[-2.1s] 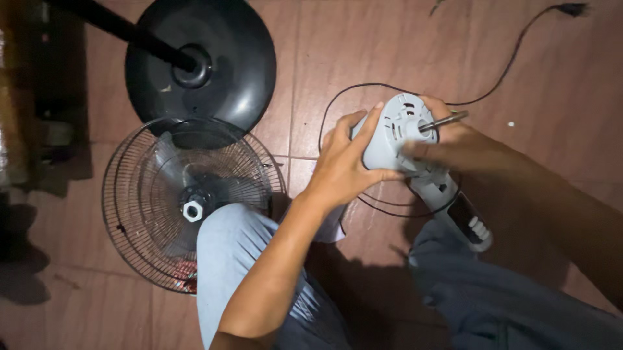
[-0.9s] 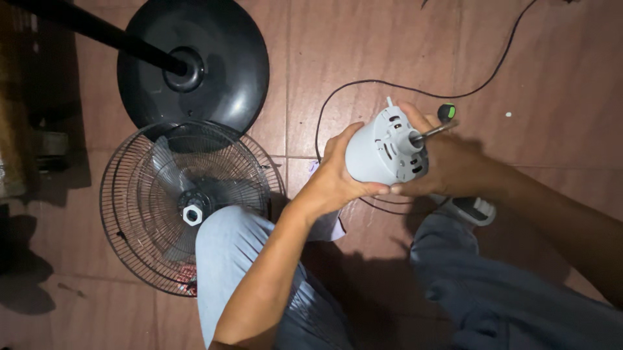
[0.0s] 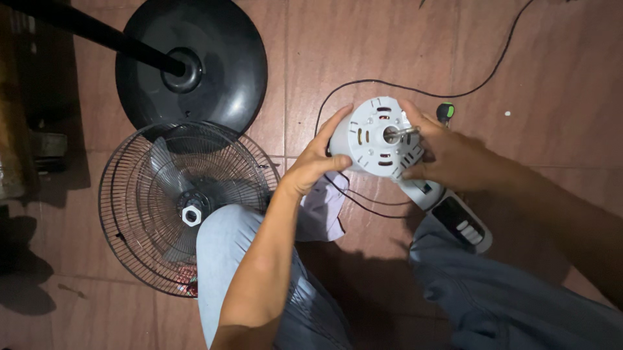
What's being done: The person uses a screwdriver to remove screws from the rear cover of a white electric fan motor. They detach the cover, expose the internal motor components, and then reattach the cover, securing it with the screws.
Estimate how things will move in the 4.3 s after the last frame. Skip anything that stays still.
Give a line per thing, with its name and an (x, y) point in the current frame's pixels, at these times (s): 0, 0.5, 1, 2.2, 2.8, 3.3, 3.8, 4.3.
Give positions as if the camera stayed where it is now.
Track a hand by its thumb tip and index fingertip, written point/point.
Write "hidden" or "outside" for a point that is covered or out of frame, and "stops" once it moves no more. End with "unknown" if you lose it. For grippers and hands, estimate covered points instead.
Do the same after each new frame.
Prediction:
white fan motor with control column: (378, 141) (378, 146) (385, 148) (371, 148) (371, 158) (380, 157) (383, 159) (379, 151)
left hand: (352, 167)/(349, 110) (359, 156)/(350, 112) (367, 151)/(361, 114) (346, 141)/(356, 107) (343, 155)/(354, 113) (355, 163)/(363, 116) (354, 160)/(369, 118) (358, 144)/(353, 122)
right hand: (400, 179)/(402, 97) (390, 181)/(395, 96) (394, 181)/(395, 152) (398, 169)/(391, 116) (387, 177)/(384, 120) (392, 142)/(388, 114) (420, 145)/(404, 117) (406, 158)/(400, 115)

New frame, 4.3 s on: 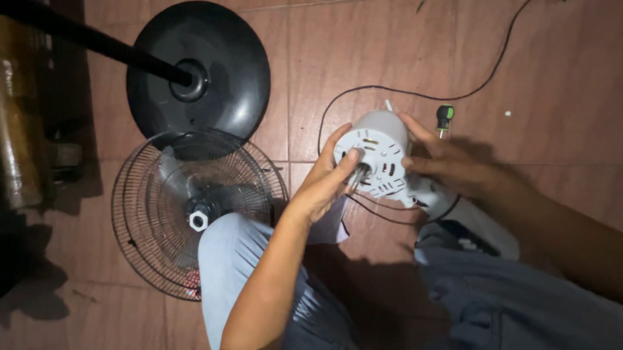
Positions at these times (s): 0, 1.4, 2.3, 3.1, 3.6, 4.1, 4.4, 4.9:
white fan motor with control column: (376, 157) (392, 174) (392, 171) (402, 168) (397, 163) (396, 162) (395, 170) (394, 169)
left hand: (354, 152)/(350, 129) (397, 161)/(384, 143) (391, 153)/(385, 140) (375, 153)/(382, 141) (368, 150)/(369, 145) (360, 150)/(372, 153) (382, 164)/(373, 160) (378, 165)/(362, 159)
right hand: (402, 165)/(396, 121) (406, 163)/(398, 146) (414, 177)/(407, 145) (417, 154)/(412, 142) (408, 186)/(404, 134) (420, 150)/(429, 133) (420, 152)/(421, 146) (396, 122)/(385, 112)

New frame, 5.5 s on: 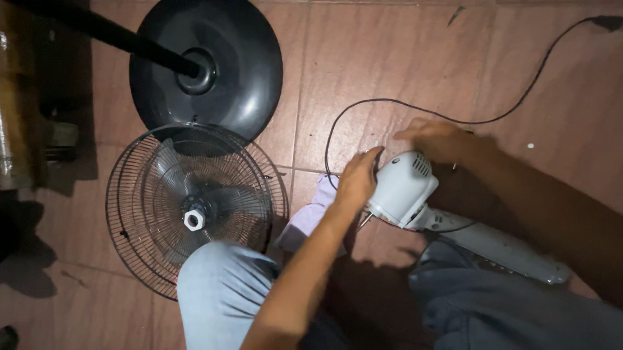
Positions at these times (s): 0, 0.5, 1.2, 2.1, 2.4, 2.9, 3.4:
small white plastic knob: (378, 118) (355, 112) (361, 125) (371, 139) (369, 135) (379, 136) (379, 134)
left hand: (373, 166)/(380, 149) (361, 131)/(367, 116) (368, 129)/(362, 121) (372, 141)/(370, 129) (369, 137)/(365, 127) (381, 141)/(377, 127) (382, 140)/(378, 128)
right hand: (419, 150)/(397, 138) (402, 108)/(394, 104) (403, 110)/(395, 106) (405, 112)/(395, 109) (387, 113)/(382, 106) (382, 138)/(377, 131) (427, 182)/(428, 168)

